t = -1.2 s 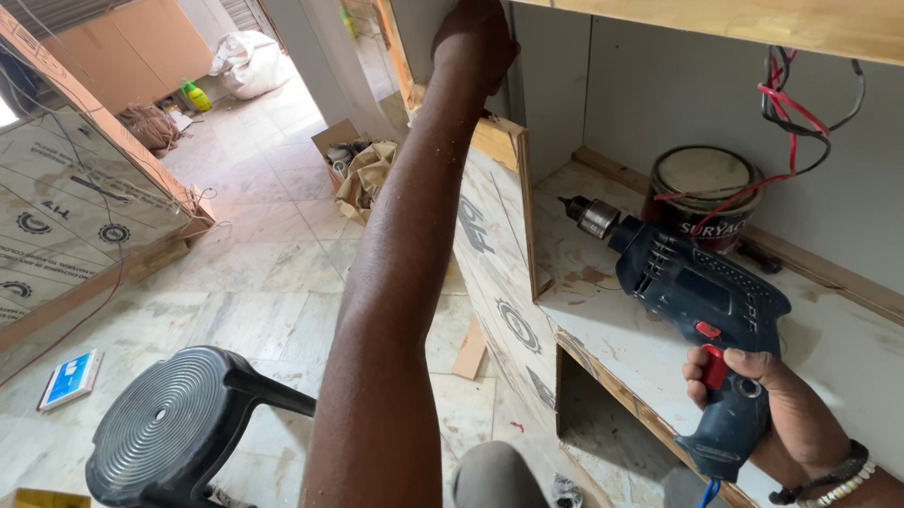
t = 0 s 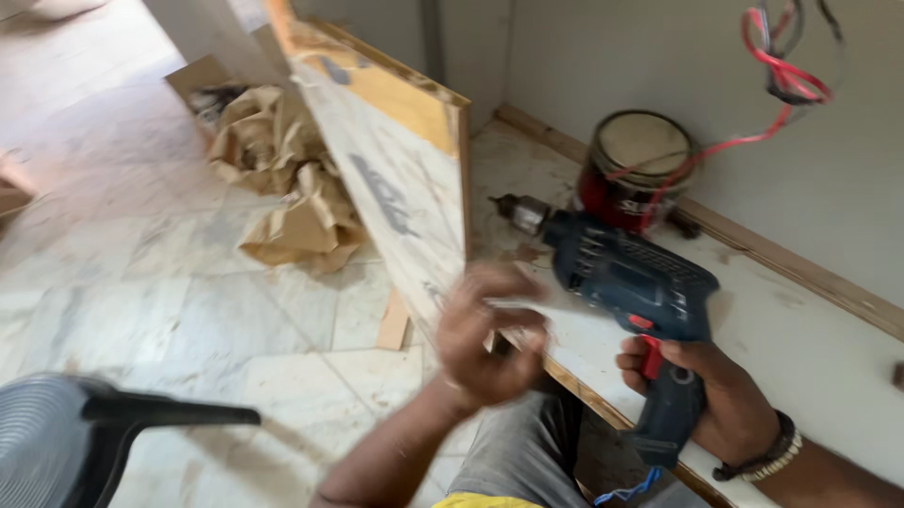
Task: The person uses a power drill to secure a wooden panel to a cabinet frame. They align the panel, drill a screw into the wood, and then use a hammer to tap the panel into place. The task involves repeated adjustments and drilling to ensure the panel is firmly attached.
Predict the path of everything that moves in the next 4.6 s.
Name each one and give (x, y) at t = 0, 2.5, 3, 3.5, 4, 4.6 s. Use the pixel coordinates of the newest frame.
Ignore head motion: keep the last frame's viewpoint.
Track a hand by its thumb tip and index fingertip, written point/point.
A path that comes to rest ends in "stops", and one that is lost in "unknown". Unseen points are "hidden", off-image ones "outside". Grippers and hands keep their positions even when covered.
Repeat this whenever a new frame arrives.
blue power drill: (636, 285) (599, 276) stops
grey metal strip: (431, 40) (431, 40) (431, 40) (431, 40) (433, 64) (442, 60)
left hand: (553, 326)/(545, 320) (575, 169)/(555, 160) (545, 170)/(543, 168) (551, 170)/(546, 173) (567, 175)/(557, 184) (575, 186)/(560, 185)
right hand: (669, 340)/(639, 326) (789, 361)/(836, 330) (713, 432)/(747, 396) (412, 19)/(439, 2) (405, 10)/(431, 8) outside

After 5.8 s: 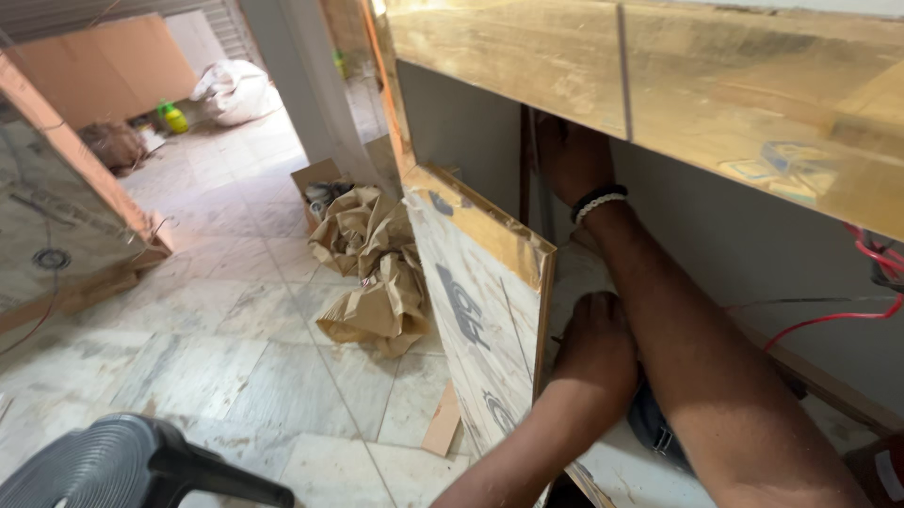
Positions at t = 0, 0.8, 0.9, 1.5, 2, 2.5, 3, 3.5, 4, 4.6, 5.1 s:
small screw: hidden (464, 139) (462, 142) (453, 148) (453, 149) (449, 156) (452, 155) (455, 155) (451, 155) hidden hidden
left hand: (628, 352)/(629, 314) (450, 139)/(463, 140) (448, 142)/(461, 143) (437, 150)/(449, 150) (439, 153)/(448, 153) (437, 155)/(443, 154) (440, 156)/(445, 153) (441, 157)/(448, 154) (437, 155)/(445, 155) (443, 153)/(448, 153) (451, 160)/(457, 159)
right hand: (544, 115)/(541, 131) (534, 115)/(528, 142) (530, 115)/(525, 139) (535, 118)/(543, 120) (537, 110)/(545, 110) (531, 146)/(540, 145) (528, 146)/(539, 151) (524, 130)/(536, 133) (551, 101)/(567, 104) (544, 73)/(558, 72) (522, 82)/(535, 75)

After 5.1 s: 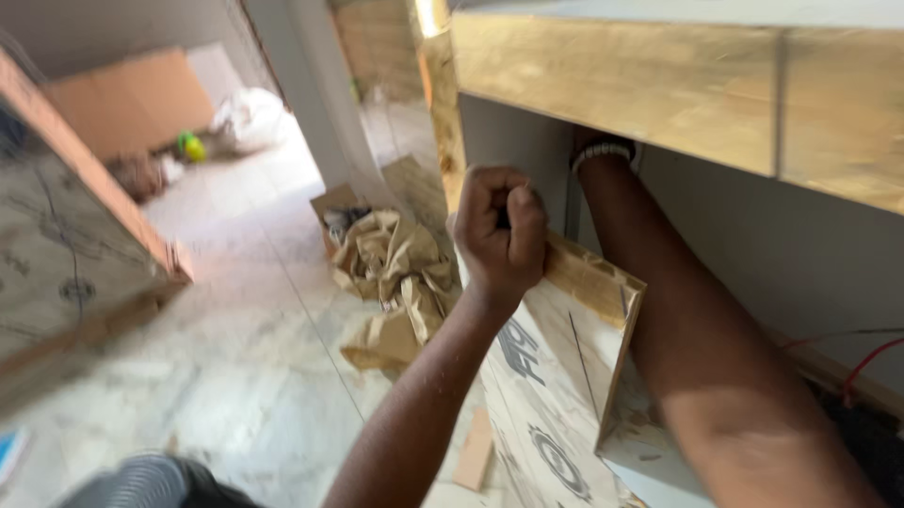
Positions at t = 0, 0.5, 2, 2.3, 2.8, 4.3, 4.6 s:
small plywood block: hidden hidden outside outside (689, 252) hidden hidden
grey metal strip: (573, 190) (565, 205) (540, 141) stops
left hand: (518, 178)/(522, 177) (508, 183)/(512, 183) outside outside (493, 199)/(506, 195) (517, 168)/(527, 178) (518, 169)/(530, 182)
right hand: (557, 84)/(570, 75) (548, 78)/(559, 66) outside outside (696, 203)/(740, 177) (612, 100)/(617, 65) (591, 89)/(590, 70)

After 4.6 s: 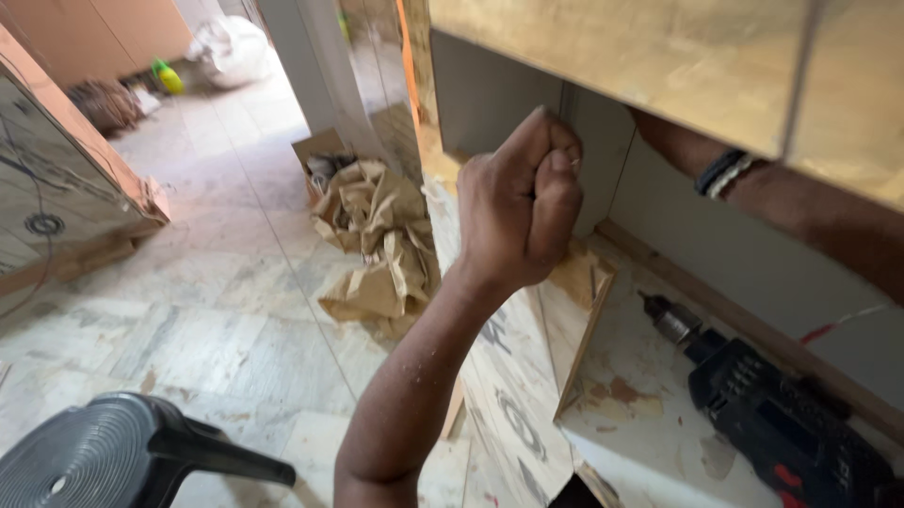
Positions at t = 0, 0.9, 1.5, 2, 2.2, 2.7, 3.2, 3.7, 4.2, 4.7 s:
small plywood block: hidden (636, 83) hidden hidden hidden (642, 121) (637, 220) (601, 196) (649, 122) (599, 155)
small screw: (575, 158) (576, 153) (554, 163) (558, 161) (558, 160) (559, 161) (569, 145) hidden hidden hidden
left hand: (558, 154)/(567, 170) (557, 151)/(565, 168) (538, 157)/(546, 167) (542, 157)/(547, 171) (541, 153)/(546, 167) (539, 152)/(549, 171) (546, 140)/(560, 163) (563, 128)/(569, 148) (537, 117)/(555, 145) (548, 126)/(565, 153)
right hand: (631, 72)/(633, 51) (664, 90)/(678, 89) (630, 70)/(634, 33) (649, 93)/(654, 55) (638, 97)/(644, 60) (668, 152)/(685, 119) (667, 233)/(665, 220) (616, 220)/(628, 199) (629, 154)/(636, 157) (577, 170)/(578, 173)

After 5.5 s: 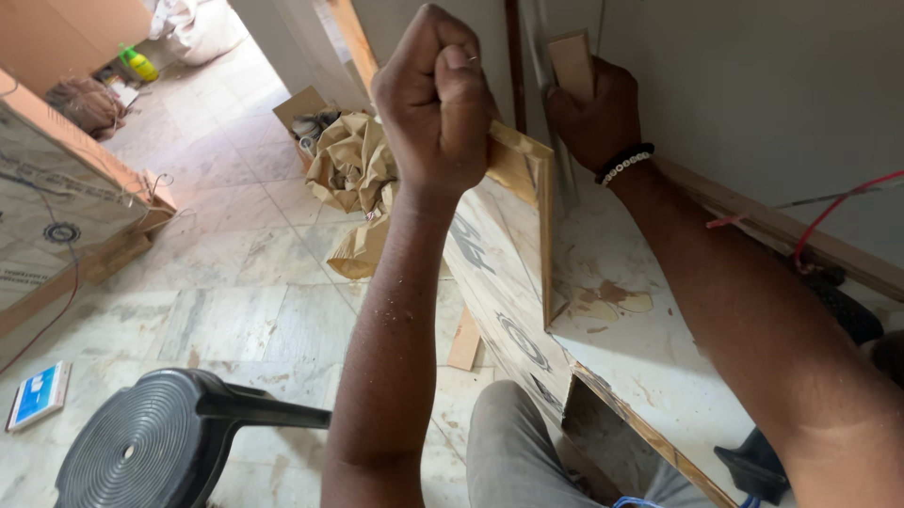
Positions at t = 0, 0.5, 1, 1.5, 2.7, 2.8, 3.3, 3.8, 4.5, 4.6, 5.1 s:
small plywood block: (571, 68) (535, 69) (554, 85) (549, 83) (553, 79) (539, 88) (541, 89) (526, 113) (522, 147) (522, 147) (527, 156)
grey metal strip: (544, 92) (515, 31) (524, 29) (540, 26) (535, 37) (523, 33) (523, 35) (508, 36) (510, 48) stops
small screw: (473, 59) (467, 40) hidden hidden hidden hidden hidden hidden hidden hidden hidden
left hand: (446, 51)/(470, 78) (438, 33)/(464, 58) (437, 35)/(463, 60) (428, 38)/(459, 59) (435, 38)/(465, 59) (433, 39)/(466, 60) (433, 42)/(466, 64) (432, 42)/(467, 59) (442, 38)/(477, 59) (439, 39)/(475, 61) (435, 38)/(471, 63)
right hand: (555, 90)/(559, 90) (530, 92)/(541, 91) (545, 108)/(550, 105) (537, 100)/(548, 86) (542, 97)/(550, 80) (531, 107)/(540, 93) (532, 109)/(547, 89) (522, 131)/(534, 116) (528, 168)/(534, 164) (524, 166)/(533, 159) (525, 174)/(532, 157)

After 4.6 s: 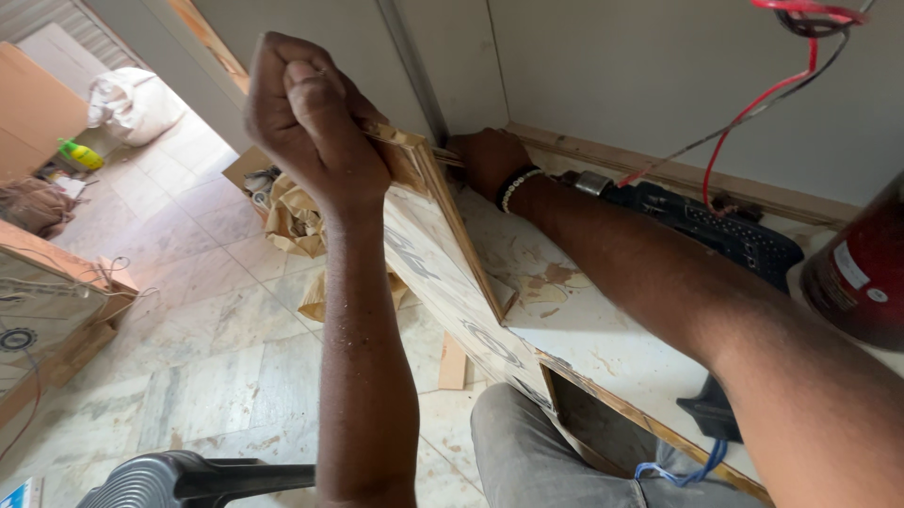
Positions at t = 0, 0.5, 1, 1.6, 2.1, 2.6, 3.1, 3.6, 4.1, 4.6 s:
small plywood block: (448, 157) (454, 164) (452, 169) (450, 171) (449, 171) (451, 155) (452, 138) (453, 142) (452, 138) (446, 146)
grey metal strip: (412, 71) (412, 69) (411, 63) (411, 69) (422, 93) (416, 83) (411, 70) (403, 61) (402, 62) (406, 76)
left hand: (290, 71)/(340, 84) (289, 70)/(339, 87) (305, 93)/(347, 105) (400, 107)/(377, 114) (378, 19)/outside outside/(357, 7) (386, 32)/outside outside outside outside
right hand: (454, 174)/(461, 165) (456, 181)/(459, 163) (459, 189)/(461, 162) (465, 189)/(456, 162) (468, 179)/(455, 162) (458, 175)/(460, 154) (455, 163)/(467, 140) (451, 157)/(450, 142) stops

